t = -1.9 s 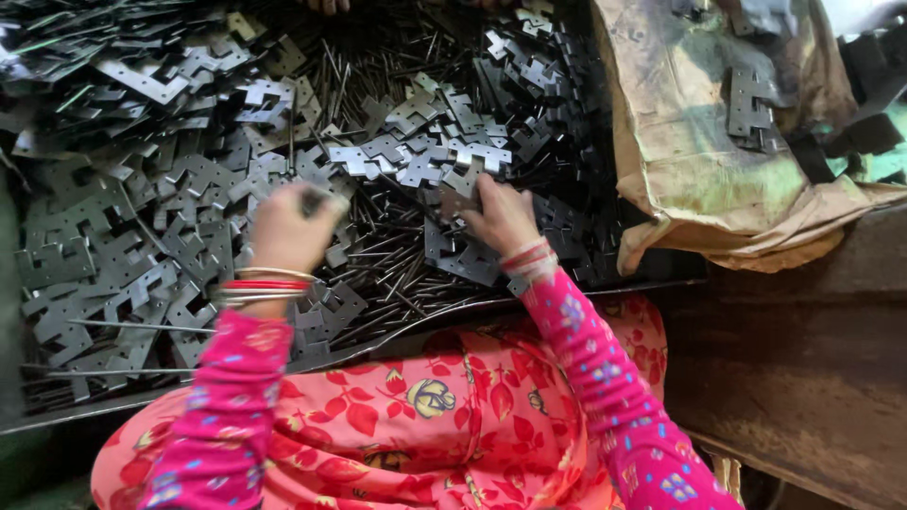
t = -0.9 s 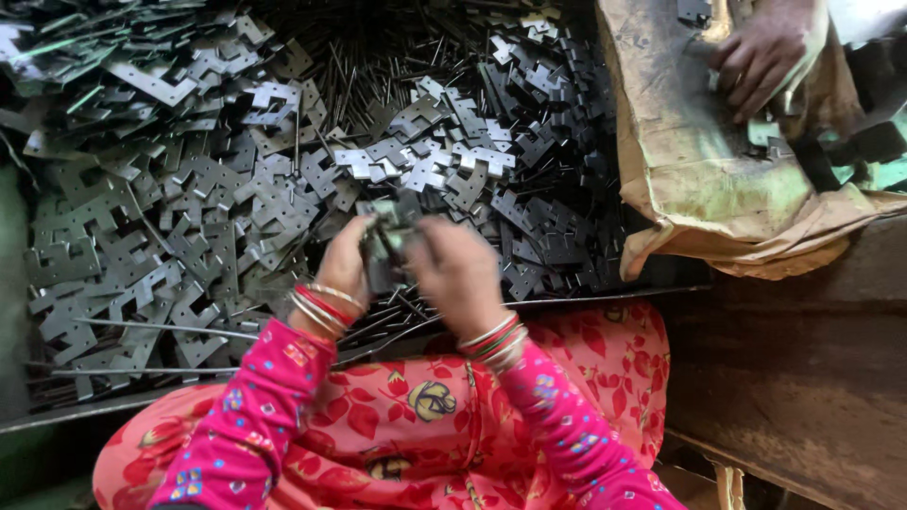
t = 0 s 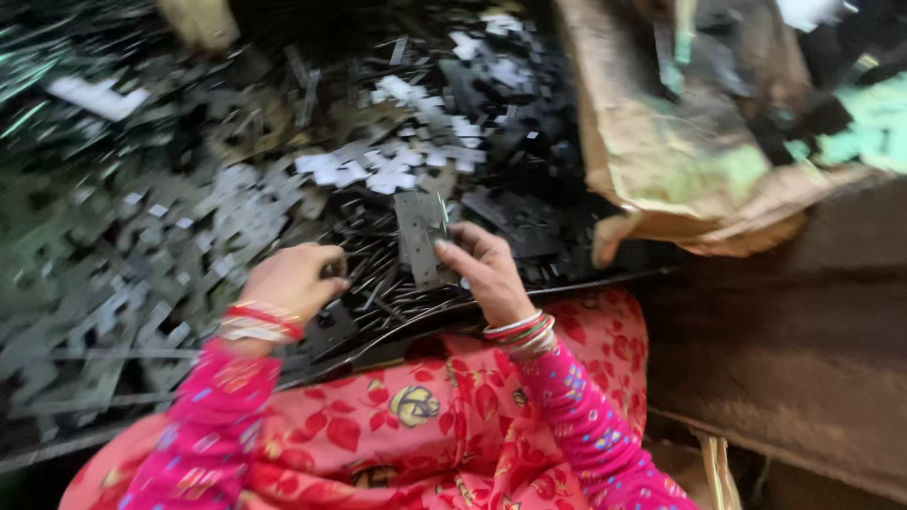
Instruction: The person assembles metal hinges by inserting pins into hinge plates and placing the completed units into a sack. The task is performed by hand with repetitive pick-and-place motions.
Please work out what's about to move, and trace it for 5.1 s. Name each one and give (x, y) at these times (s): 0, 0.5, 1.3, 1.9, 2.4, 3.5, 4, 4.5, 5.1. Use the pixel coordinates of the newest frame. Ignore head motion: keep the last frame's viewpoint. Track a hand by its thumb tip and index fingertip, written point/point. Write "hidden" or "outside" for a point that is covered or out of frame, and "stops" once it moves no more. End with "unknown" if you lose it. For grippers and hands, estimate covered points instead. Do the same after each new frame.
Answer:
steel hinge plate: (418, 241) (679, 131) stops
notched steel hinge leaf: (439, 235) (704, 126) stops
steel hinge plate: hidden hidden (226, 220) (352, 241) (279, 219) (429, 242) (767, 87) (724, 111) (724, 111)
notched steel hinge leaf: hidden hidden hidden (466, 220) (459, 218) (451, 237) (784, 99) (740, 108) (740, 108)
steel hinge plate: hidden hidden hidden hidden hidden hidden (242, 157) (376, 236) (335, 262)
left hand: (341, 280)/(333, 270) (359, 305)/(349, 293) (203, 171)/(256, 172) (357, 256)/(342, 258) (288, 195)/(306, 196) (285, 219)/(275, 214) (194, 178)/(182, 150) (363, 265)/(379, 197) (371, 282)/(364, 278)
right hand: (446, 242)/(437, 231) (697, 132)/(709, 127) (455, 202)/(443, 178) (465, 244)/(470, 218) (481, 210)/(475, 203) (447, 249)/(442, 234) (762, 104)/(784, 99) (482, 225)/(493, 205) (471, 227)/(475, 211)

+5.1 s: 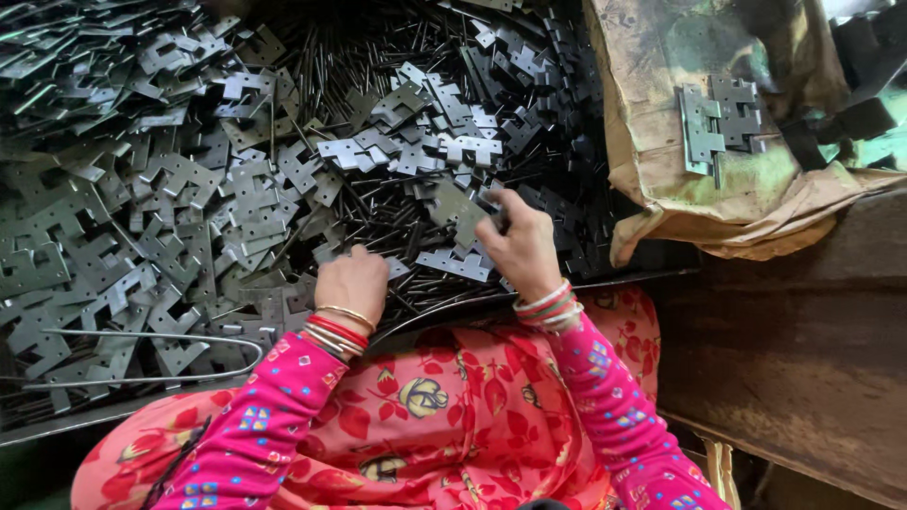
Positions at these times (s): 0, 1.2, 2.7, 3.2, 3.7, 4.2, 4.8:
steel hinge plate: (340, 255) (396, 269) (711, 85) stops
notched steel hinge leaf: (458, 210) (408, 255) (734, 83) (726, 78) stops
steel hinge plate: hidden hidden (311, 187) (454, 276) (366, 224) (340, 200) (426, 268)
notched steel hinge leaf: hidden hidden hidden hidden (486, 235) (491, 231) (454, 240)
left hand: (375, 277)/(368, 273) (376, 221)/(414, 230) (281, 154)/(285, 152) (435, 261)/(457, 267) (372, 247)/(352, 240) (365, 220)/(358, 215) (410, 237)/(439, 235)
right hand: (479, 225)/(483, 208) (399, 223)/(411, 212) (727, 76)/(750, 69) (478, 220)/(494, 206) (470, 236)/(482, 231) (488, 243)/(496, 235) (445, 235)/(450, 226)

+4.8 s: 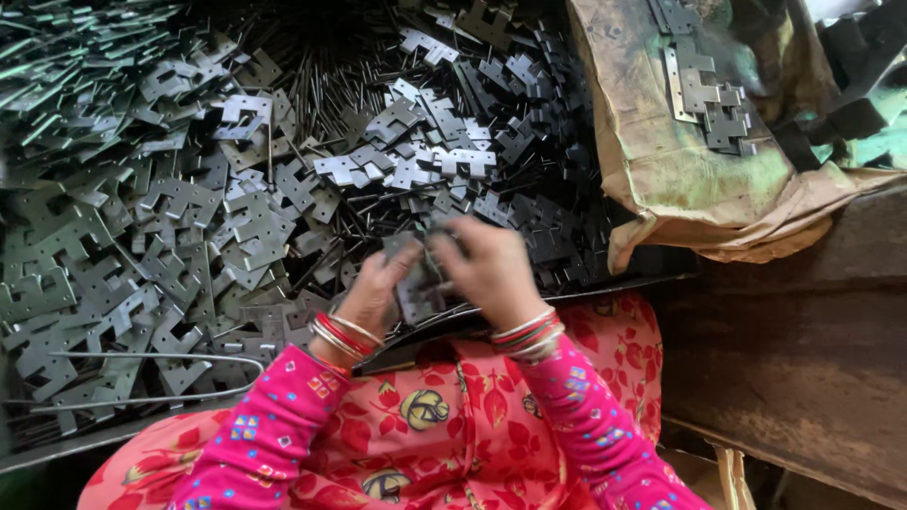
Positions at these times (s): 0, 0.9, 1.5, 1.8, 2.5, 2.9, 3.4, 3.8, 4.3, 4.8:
steel hinge plate: (415, 276) (417, 267) (762, 93) (769, 88) (752, 71) stops
notched steel hinge leaf: (439, 248) (438, 260) (787, 96) (788, 91) (764, 70) stops
steel hinge plate: hidden hidden (319, 215) (302, 209) (385, 243) (357, 222) (383, 215) (316, 216) (380, 254) (422, 260)
notched steel hinge leaf: hidden hidden hidden hidden hidden (465, 263) (460, 270) (458, 220) (401, 247) (441, 254)
left hand: (402, 246)/(430, 243) (289, 220)/(236, 215) (307, 193)/(325, 192) (297, 185)/(306, 181) (380, 248)/(402, 238) (374, 236)/(352, 221) (391, 223)/(378, 211) (337, 196)/(345, 194) (363, 224)/(397, 221) (292, 231)/(275, 231)
right hand: (435, 243)/(440, 234) (440, 271)/(435, 258) (738, 99)/(751, 88) (779, 72)/(801, 65) (463, 229)/(476, 214) (462, 286)/(465, 266) (473, 290)/(466, 267) (473, 226)/(468, 216) (431, 254)/(430, 236) (444, 269)/(439, 255)

